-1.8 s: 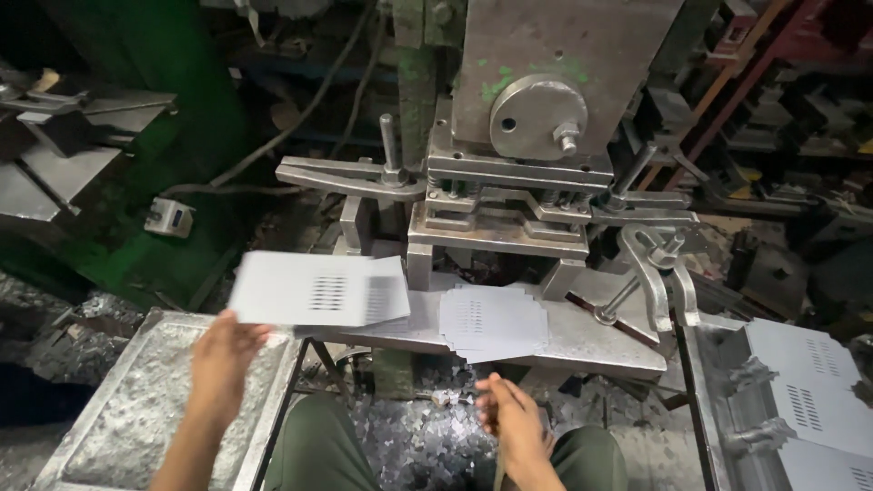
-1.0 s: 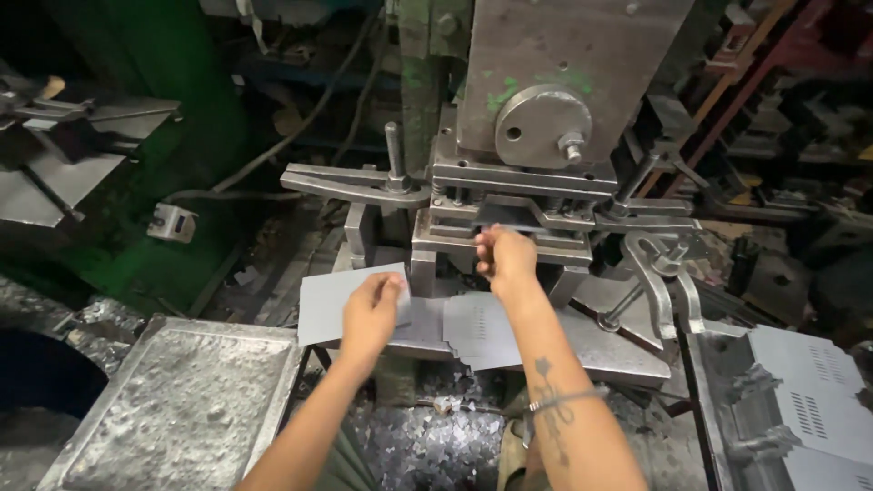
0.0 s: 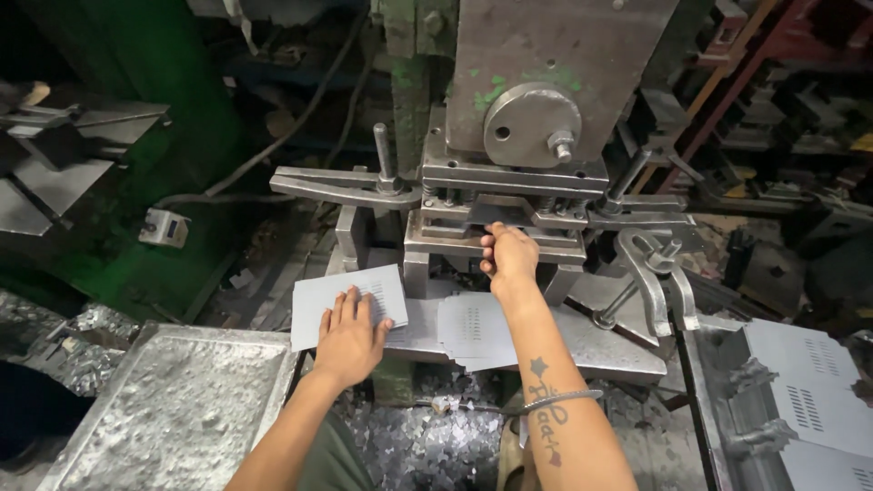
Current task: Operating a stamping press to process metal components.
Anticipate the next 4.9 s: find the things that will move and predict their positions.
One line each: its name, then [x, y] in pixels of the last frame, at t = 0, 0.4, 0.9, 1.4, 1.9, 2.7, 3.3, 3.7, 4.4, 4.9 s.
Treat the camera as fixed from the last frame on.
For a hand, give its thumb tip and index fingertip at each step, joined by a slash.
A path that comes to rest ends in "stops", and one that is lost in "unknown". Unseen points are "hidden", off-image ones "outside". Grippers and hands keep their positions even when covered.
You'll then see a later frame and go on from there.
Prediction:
grey slotted metal plate: [498, 215] [496, 215] [471, 344] [491, 259] [500, 221] [496, 216] [508, 287] [483, 328] stops
grey slotted metal plate: [349, 306] [349, 306] [349, 306] [349, 306] [349, 306] [349, 306] [327, 311] [308, 303] [499, 218] [499, 215]
left hand: [387, 322]/[367, 299] [387, 320]/[366, 298] [392, 291]/[392, 284] [425, 268]/[430, 265] [387, 293]/[380, 286] [374, 321]/[357, 300] [285, 329]/[266, 339] [248, 320]/[261, 314] [397, 268]/[400, 268] [380, 325]/[358, 299]
right hand: [500, 225]/[490, 228] [492, 224]/[487, 226] [512, 349]/[517, 363] [499, 316]/[490, 291] [485, 233]/[482, 231] [498, 226]/[494, 228] [518, 323]/[511, 325] [497, 376]/[483, 379] [485, 227]/[480, 230] [491, 228]/[490, 230]

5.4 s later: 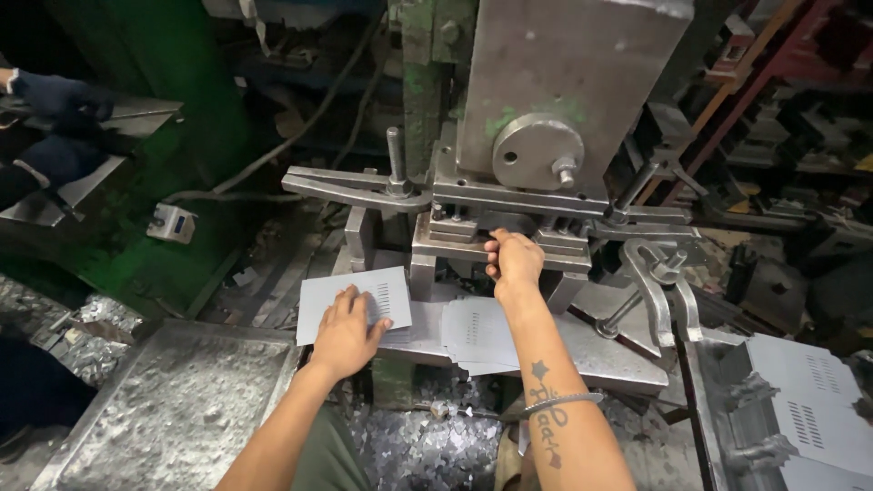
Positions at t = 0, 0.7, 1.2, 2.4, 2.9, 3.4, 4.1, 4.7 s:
grey slotted metal plate: [505, 224] [485, 319] [500, 266] [510, 220] [505, 223] [508, 242] [486, 334] [486, 334]
grey slotted metal plate: [353, 304] [353, 304] [353, 304] [353, 304] [353, 304] [289, 320] [499, 261] [508, 218]
left hand: [387, 323]/[364, 297] [393, 292]/[377, 275] [443, 270]/[445, 275] [387, 329]/[375, 306] [385, 324]/[373, 301] [227, 337]/[235, 334] [433, 262]/[445, 267] [381, 313]/[375, 305]
right hand: [498, 233]/[495, 236] [523, 333]/[522, 344] [524, 319]/[512, 304] [505, 231]/[501, 235] [502, 232]/[498, 235] [509, 256]/[503, 257] [492, 282]/[484, 294] [500, 229]/[494, 234]

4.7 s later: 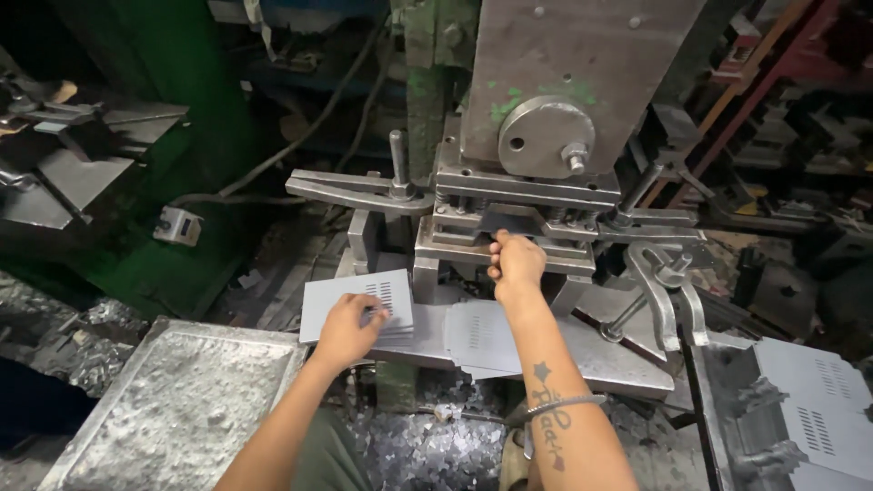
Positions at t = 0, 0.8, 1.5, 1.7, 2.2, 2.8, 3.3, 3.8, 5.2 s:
grey slotted metal plate: [511, 222] [509, 227] [509, 310] [498, 262] [514, 230] [512, 226] [505, 233] [489, 339] [489, 339]
grey slotted metal plate: [356, 304] [356, 304] [356, 304] [356, 304] [356, 304] [356, 304] [356, 304] [313, 320] [509, 223]
left hand: [385, 316]/[379, 309] [383, 329]/[379, 310] [443, 288]/[447, 294] [446, 266]/[446, 269] [389, 295]/[387, 294] [379, 310]/[381, 303] [365, 307]/[352, 292] [243, 327]/[252, 328] [388, 301]/[383, 299]
right hand: [504, 233]/[498, 237] [504, 231]/[499, 236] [552, 340]/[542, 340] [505, 301]/[498, 292] [498, 240]/[495, 240] [509, 236]/[504, 240] [508, 240]/[506, 249] [508, 383]/[490, 397] [495, 235]/[487, 237]

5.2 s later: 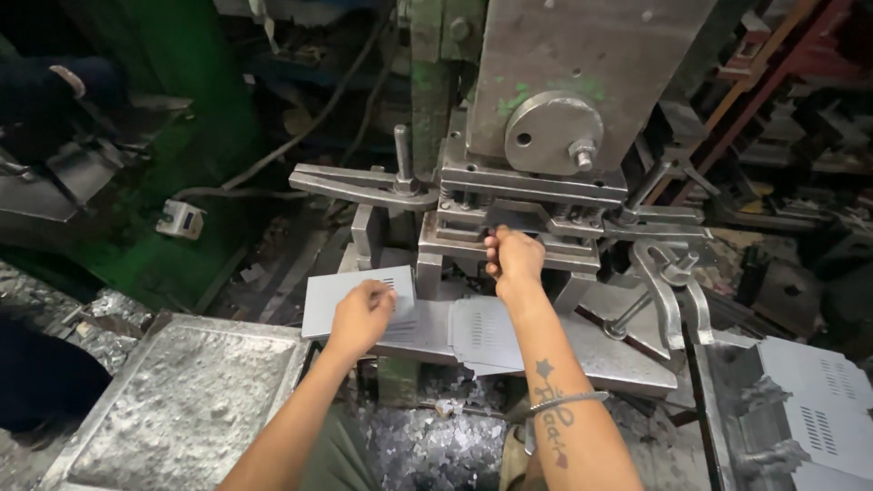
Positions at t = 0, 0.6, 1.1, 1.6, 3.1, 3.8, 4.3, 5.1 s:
grey slotted metal plate: [516, 218] [513, 217] [490, 321] [512, 276] [518, 226] [515, 341] stops
grey slotted metal plate: [359, 300] [359, 300] [359, 300] [359, 300] [359, 300] [325, 301] [506, 254] [516, 226]
left hand: [393, 295]/[389, 293] [396, 317]/[394, 306] [389, 290]/[399, 294] [444, 269]/[449, 269] [383, 306]/[387, 303] [260, 300]/[271, 298] [458, 268]/[467, 270] [397, 310]/[379, 292]
right hand: [501, 230]/[493, 233] [507, 229]/[503, 232] [524, 335]/[519, 350] [516, 328]/[505, 310] [516, 230]/[510, 233] [509, 378]/[492, 387] [507, 280]/[499, 282] [501, 239]/[496, 238]

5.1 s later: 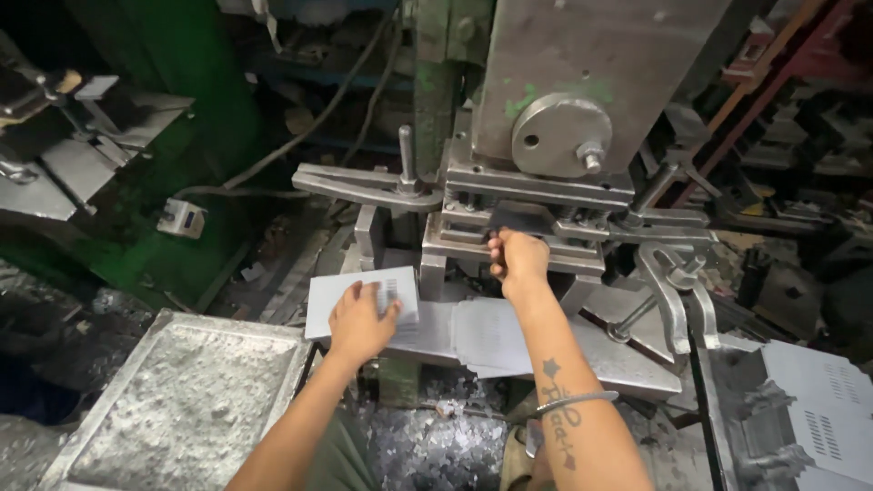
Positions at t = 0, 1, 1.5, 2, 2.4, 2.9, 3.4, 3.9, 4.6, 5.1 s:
grey slotted metal plate: [520, 220] [514, 224] [507, 364] [512, 242] [527, 218] [524, 217] [521, 222] [523, 341] [527, 329] [527, 329]
grey slotted metal plate: [362, 300] [362, 300] [362, 300] [362, 300] [362, 300] [362, 300] [355, 302] [386, 300] [337, 309] [523, 275]
left hand: [397, 305]/[379, 287] [395, 335]/[376, 292] [441, 303]/[450, 306] [442, 247]/[448, 256] [389, 289]/[388, 290] [322, 298]/[293, 284] [297, 311]/[298, 320] [316, 267]/[308, 278] [264, 301]/[273, 308] [437, 271]/[444, 268]
right hand: [502, 234]/[496, 233] [513, 229]/[509, 232] [548, 360]/[525, 356] [505, 254]/[496, 256] [511, 230]/[504, 230] [518, 227]/[509, 230] [513, 233]/[516, 235] [514, 360]/[495, 374] [511, 385]/[495, 399] [494, 324]/[484, 312]

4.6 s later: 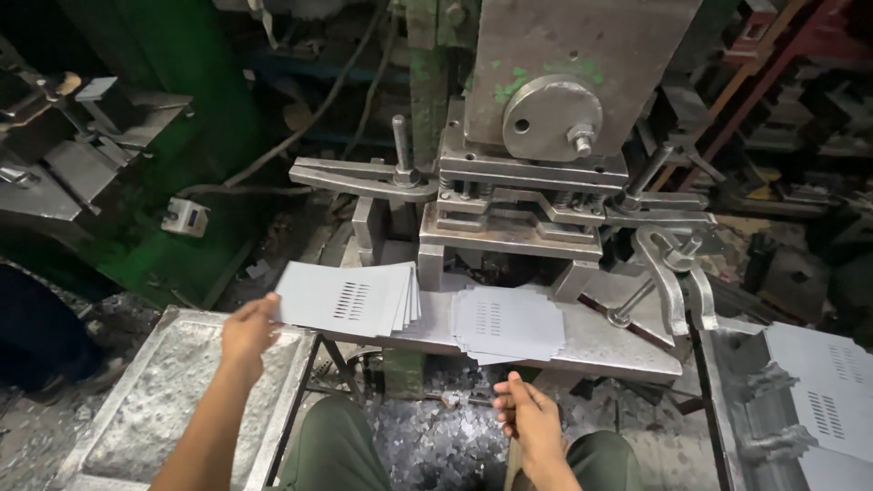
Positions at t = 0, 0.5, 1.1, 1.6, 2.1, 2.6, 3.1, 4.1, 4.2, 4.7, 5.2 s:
grey slotted metal plate: [331, 299] [503, 262] [515, 209] [515, 209] [506, 215] [494, 335] [511, 224] [514, 209] [512, 208] [516, 290] [493, 321]
grey slotted metal plate: hidden [343, 295] [343, 295] [343, 295] [343, 295] [343, 295] [343, 295] [343, 295] [341, 294] [334, 277] [516, 248]
left hand: [269, 299]/[278, 305] [437, 264]/[444, 261] [392, 284]/[379, 276] [392, 310]/[376, 291] [391, 302]/[377, 289] [448, 286]/[454, 290] [443, 254]/[445, 257] [294, 301]/[272, 302] [295, 304]/[287, 310] [258, 285]/[265, 283] [451, 258]/[453, 255]
right hand: [515, 376]/[498, 390] [494, 315]/[485, 303] [500, 222]/[494, 222] [509, 218]/[502, 221] [515, 224]/[510, 228] [550, 340]/[530, 339] [496, 234]/[497, 237] [508, 219]/[503, 222] [508, 219]/[503, 221] [516, 331]/[508, 335] [510, 276]/[500, 278]

